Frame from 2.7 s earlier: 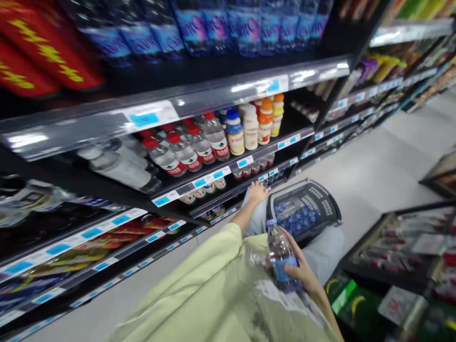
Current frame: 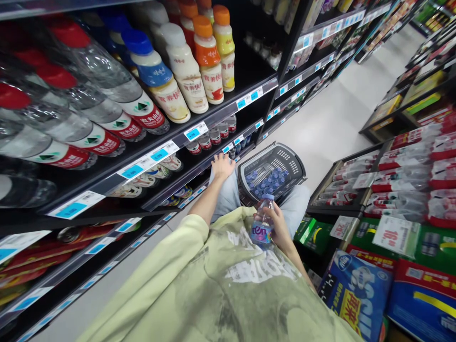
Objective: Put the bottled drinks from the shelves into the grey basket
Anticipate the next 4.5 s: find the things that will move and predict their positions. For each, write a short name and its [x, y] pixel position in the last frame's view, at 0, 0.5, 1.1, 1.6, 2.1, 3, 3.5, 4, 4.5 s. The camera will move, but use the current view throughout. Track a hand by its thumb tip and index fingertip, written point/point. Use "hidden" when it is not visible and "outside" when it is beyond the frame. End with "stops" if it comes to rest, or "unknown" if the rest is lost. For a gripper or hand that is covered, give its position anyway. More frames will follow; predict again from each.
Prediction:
small blue-capped water bottle: [263, 222] [266, 224] [266, 224] [266, 223] [265, 201] [263, 183] [258, 190] [257, 189] hidden

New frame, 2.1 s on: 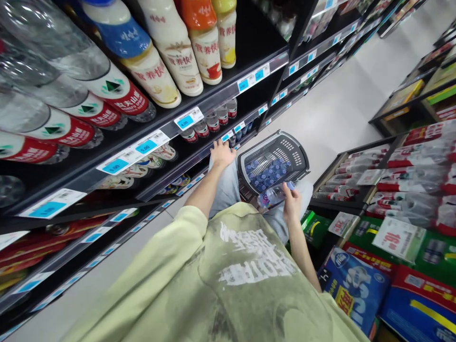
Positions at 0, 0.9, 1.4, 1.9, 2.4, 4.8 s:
small blue-capped water bottle: [265, 197] [264, 175] [258, 181] [257, 179] hidden hidden
left hand: [233, 149]/[229, 145] [228, 153]/[226, 154] stops

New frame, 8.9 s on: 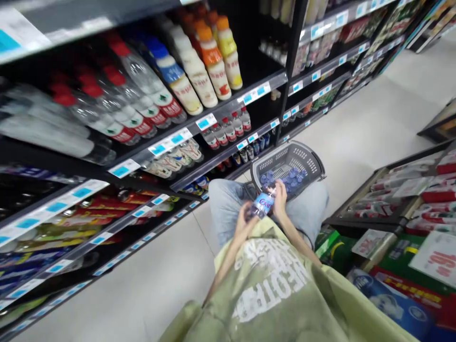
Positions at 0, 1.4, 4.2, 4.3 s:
left hand: [255, 214]/[250, 204] [264, 220]/[254, 203] unknown

